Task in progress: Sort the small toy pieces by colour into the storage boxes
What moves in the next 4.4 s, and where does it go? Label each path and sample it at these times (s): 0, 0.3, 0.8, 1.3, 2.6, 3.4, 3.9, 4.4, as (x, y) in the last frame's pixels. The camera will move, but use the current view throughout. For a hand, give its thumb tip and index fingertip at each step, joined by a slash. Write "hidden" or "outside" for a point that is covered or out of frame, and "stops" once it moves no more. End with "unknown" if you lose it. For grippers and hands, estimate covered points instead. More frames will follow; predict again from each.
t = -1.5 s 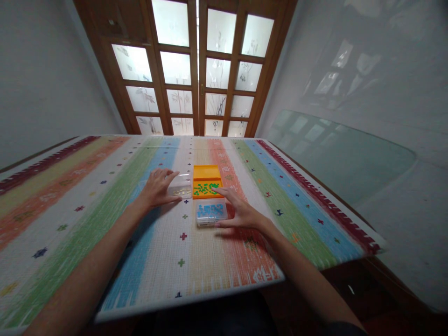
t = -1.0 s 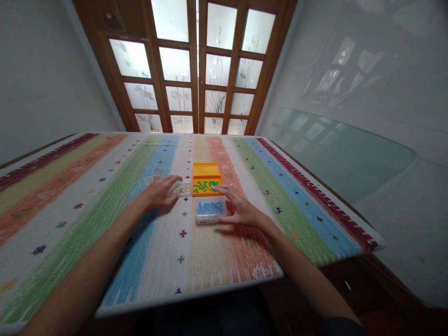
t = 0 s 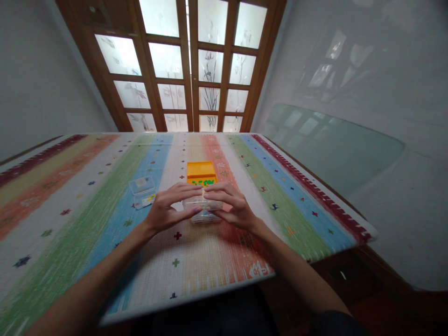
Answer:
clear plastic lid: (199, 198) (201, 199) (205, 205) stops
left hand: (200, 207)/(204, 194) (200, 209)/(206, 195) (202, 216)/(206, 195) (202, 216)/(208, 195) (200, 218)/(206, 196) (186, 190)/(180, 174) (197, 197)/(191, 172) (197, 194)/(185, 168)
right hand: (210, 209)/(202, 197) (211, 209)/(201, 200) (216, 215)/(206, 200) (215, 217)/(204, 199) (215, 220)/(205, 196) (226, 174)/(222, 176) (217, 170)/(218, 168) (212, 166)/(213, 166)

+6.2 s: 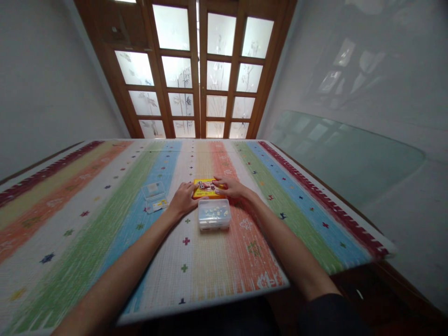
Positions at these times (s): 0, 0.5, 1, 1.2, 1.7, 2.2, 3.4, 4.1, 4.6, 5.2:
small clear hinged box: (155, 197) (155, 197) (155, 197) (156, 197) (190, 192) (209, 198) (212, 207) stops
left hand: (204, 197)/(201, 189) (181, 190)/(172, 173) (157, 210)/(141, 181) (159, 209)/(149, 186) (189, 204)/(183, 185) (210, 209)/(209, 197) (208, 215)/(212, 197) (205, 228)/(204, 188) stops
right hand: (215, 194)/(211, 187) (237, 177)/(229, 176) (241, 181)/(235, 181) (241, 182)/(233, 182) (223, 206)/(224, 178) (215, 211)/(211, 197) (222, 217)/(214, 201) (225, 238)/(221, 187) (224, 230)/(227, 183) (224, 229)/(224, 186)

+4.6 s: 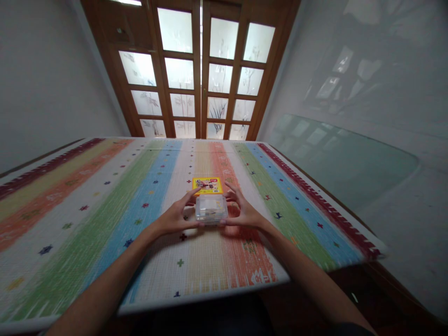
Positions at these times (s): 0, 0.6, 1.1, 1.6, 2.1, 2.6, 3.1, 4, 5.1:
clear plastic lid: (211, 212) (211, 212) (211, 212) (212, 212) (211, 202) (207, 181) (206, 177) (206, 178) (227, 175)
clear box of blue pieces: (211, 219) (211, 219) (211, 220) (212, 220) (211, 209) (207, 187) (206, 184) (206, 184) (226, 179)
yellow hinged box: (207, 186) (207, 186) (207, 186) (207, 186) (207, 186) (207, 186) (207, 186) (206, 185) (223, 182)
small clear hinged box: (211, 205) (211, 205) (211, 204) (212, 204) (211, 193) (207, 173) (206, 171) (206, 172) (227, 168)
left hand: (204, 225)/(204, 188) (203, 226)/(203, 188) (201, 230)/(203, 193) (202, 227)/(205, 192) (200, 217)/(202, 185) (198, 194)/(199, 169) (199, 191)/(200, 169) (198, 196)/(197, 173) (188, 201)/(178, 210)
right hand: (221, 226)/(224, 181) (221, 226)/(222, 184) (219, 229)/(219, 189) (220, 229)/(218, 189) (221, 218)/(217, 182) (215, 195)/(213, 164) (214, 192)/(211, 166) (214, 197)/(212, 167) (228, 193)/(232, 172)

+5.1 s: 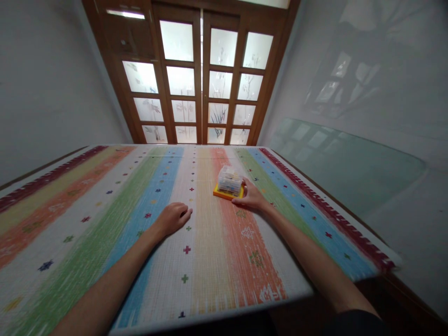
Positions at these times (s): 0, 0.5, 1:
clear plastic lid: (230, 183) (254, 176) (255, 176)
clear box of blue pieces: (230, 188) (252, 181) (254, 181)
yellow hinged box: (227, 191) (250, 186) (252, 186)
small clear hinged box: (231, 176) (255, 171) (257, 170)
right hand: (232, 201)/(235, 179) (251, 195)/(256, 177) unknown

